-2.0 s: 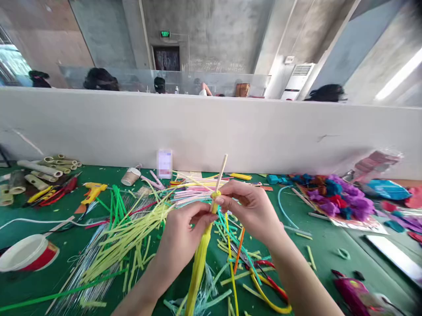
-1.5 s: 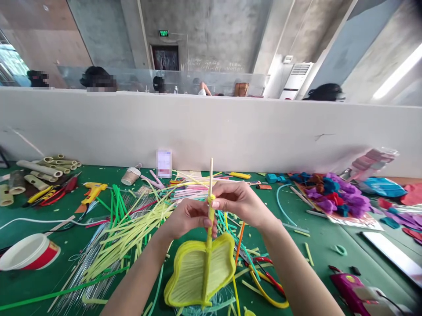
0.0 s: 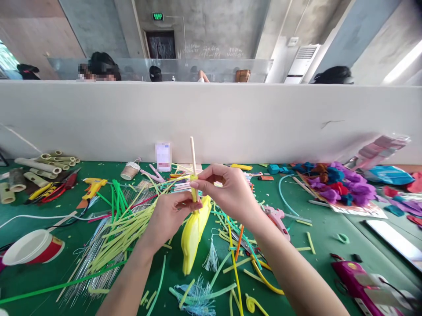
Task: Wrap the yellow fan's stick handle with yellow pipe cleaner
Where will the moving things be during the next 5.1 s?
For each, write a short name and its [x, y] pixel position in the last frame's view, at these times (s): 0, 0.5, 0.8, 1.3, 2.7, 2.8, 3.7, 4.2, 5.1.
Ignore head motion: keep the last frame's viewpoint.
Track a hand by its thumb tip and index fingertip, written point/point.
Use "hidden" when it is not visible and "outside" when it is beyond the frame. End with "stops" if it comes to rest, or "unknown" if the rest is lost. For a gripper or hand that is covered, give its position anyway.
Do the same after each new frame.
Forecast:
yellow fan with stick handle: [195, 224] [198, 220] [198, 216] [195, 257] [213, 231] [202, 237] [205, 239] [193, 250] [198, 251]
left hand: [201, 203]/[200, 207] [206, 199]/[205, 196] [206, 197]/[204, 198] [202, 242]/[203, 247] [210, 206]/[213, 208] [204, 196]/[206, 212] [212, 211]/[212, 202] [207, 201]/[211, 206] [208, 207]/[212, 218]
right hand: [192, 182]/[198, 185] [195, 172]/[195, 177] [196, 168]/[198, 171] [210, 190]/[211, 188] [202, 194]/[206, 198] [203, 188]/[204, 194] [206, 195]/[207, 197] [209, 192]/[210, 194] [205, 198]/[207, 202]

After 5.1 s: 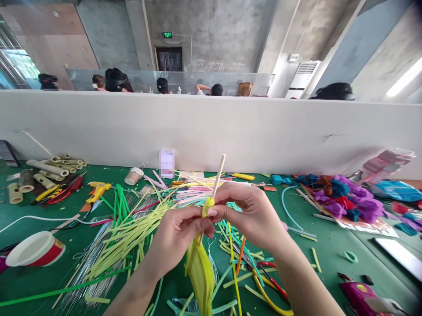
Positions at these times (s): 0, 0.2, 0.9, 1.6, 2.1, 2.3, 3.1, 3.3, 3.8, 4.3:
yellow fan with stick handle: [199, 259] [198, 270] [197, 256] [207, 249] [200, 248] [197, 241] [167, 239] [172, 222] [179, 184] [215, 172]
left hand: [209, 216]/[213, 227] [212, 228]/[215, 241] [213, 215]/[215, 217] [210, 212]/[214, 219] [203, 205]/[210, 204] [198, 210]/[204, 205] [114, 285]/[119, 279] outside [153, 274]/[159, 274] [172, 256]/[183, 242]
right hand: [207, 207]/[209, 211] [210, 214]/[210, 216] [210, 204]/[212, 207] [208, 203]/[215, 205] [202, 203]/[199, 198] [198, 206]/[195, 203] [153, 260]/[137, 265] [143, 260]/[138, 262] [159, 237]/[160, 241] [197, 206]/[197, 207]

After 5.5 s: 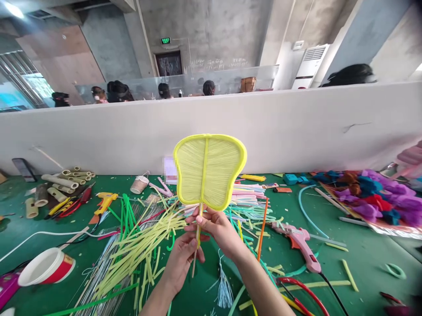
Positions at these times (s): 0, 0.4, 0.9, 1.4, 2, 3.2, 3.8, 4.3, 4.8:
yellow fan with stick handle: [206, 176] [192, 179] [205, 180] [216, 178] [217, 179] [204, 180] [236, 181] [251, 208] [198, 245]
left hand: [199, 238]/[203, 236] [201, 242]/[203, 245] [205, 251]/[206, 250] [197, 239]/[205, 241] [191, 234]/[205, 240] [197, 240]/[199, 236] [192, 235]/[201, 241] [144, 209]/[164, 198] [144, 218]/[172, 206]
right hand: [196, 216]/[193, 216] [195, 216]/[187, 216] [197, 221]/[195, 219] [202, 212]/[200, 212] [202, 210]/[200, 209] [198, 208]/[193, 212] [218, 207]/[225, 225] [233, 201]/[237, 226] [233, 215]/[243, 243]

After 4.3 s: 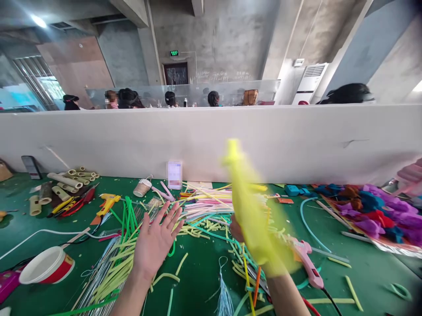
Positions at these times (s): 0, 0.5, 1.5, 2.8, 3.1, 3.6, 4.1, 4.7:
yellow fan with stick handle: [254, 215] [201, 250] [206, 238] [179, 232] [182, 236] [206, 276] [171, 251] [87, 281]
long yellow pipe cleaner: [247, 276] [247, 276] [247, 276] [247, 276] [247, 276] [247, 276] [247, 276] [243, 298]
left hand: [150, 212]/[169, 201] [149, 220]/[176, 210] [174, 228]/[173, 223] [150, 232]/[149, 228] [154, 239]/[153, 236] [189, 261]/[189, 227] [161, 230]/[162, 225] [71, 248]/[67, 247]
right hand: [237, 207]/[240, 233] [237, 221]/[246, 250] [233, 234]/[240, 254] [240, 228]/[230, 230] [245, 227]/[234, 230] [204, 215]/[215, 232] [199, 219]/[194, 212] [246, 246]/[244, 251]

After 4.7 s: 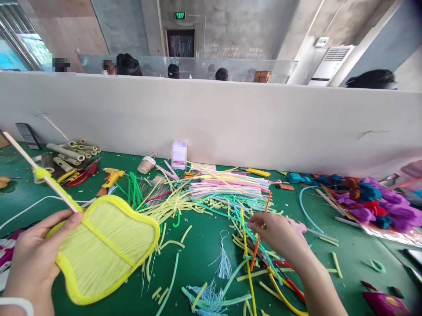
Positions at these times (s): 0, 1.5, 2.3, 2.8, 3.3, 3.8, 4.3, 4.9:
yellow fan with stick handle: [102, 241] [199, 242] [209, 269] [210, 272] [212, 281] [211, 285] [215, 290] [217, 294]
long yellow pipe cleaner: [248, 263] [229, 283] [251, 294] [257, 291] [272, 292] [261, 281] [286, 299] [286, 291]
left hand: [85, 212]/[80, 211] [199, 214]/[194, 196] [209, 227]/[211, 223] [208, 233]/[210, 225] [211, 243]/[217, 235] [211, 246]/[215, 227] [225, 253]/[221, 235] [221, 285]/[220, 243]
right hand: [251, 223]/[248, 227] [206, 232]/[204, 229] [215, 243]/[210, 246] [223, 246]/[208, 231] [224, 242]/[214, 239] [226, 247]/[215, 244] [233, 253]/[225, 256] [226, 257]/[227, 262]

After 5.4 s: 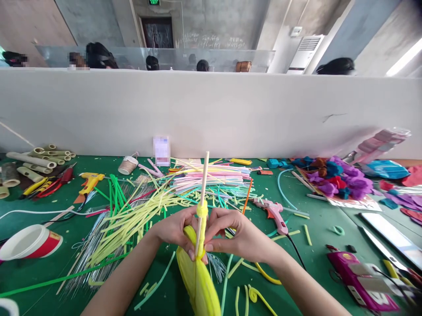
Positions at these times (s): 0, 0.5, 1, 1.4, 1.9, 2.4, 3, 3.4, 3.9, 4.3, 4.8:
yellow fan with stick handle: [198, 274] [198, 279] [201, 269] [189, 248] [182, 242] [183, 241] [186, 245] [185, 271] [188, 262] [199, 240] [198, 233]
long yellow pipe cleaner: [249, 262] [252, 235] [261, 241] [249, 237] [235, 235] [237, 216] [240, 207] [203, 234] [223, 219] [218, 225] [224, 229]
left hand: [192, 267]/[199, 226] [190, 278]/[208, 233] [209, 252]/[205, 225] [206, 272]/[194, 224] [182, 235]/[180, 230] [184, 234]/[183, 233] [189, 234]/[187, 237] [180, 269]/[181, 268] [183, 262]/[180, 233] [194, 220]/[187, 197] [202, 231]/[197, 219]
right hand: [203, 250]/[199, 246] [213, 257]/[197, 257] [209, 244]/[210, 247] [204, 227]/[199, 231] [193, 230]/[186, 232] [194, 228]/[186, 235] [203, 222]/[193, 232] [190, 248]/[185, 250] [188, 245]/[180, 256] [198, 223]/[196, 227] [204, 219]/[200, 221]

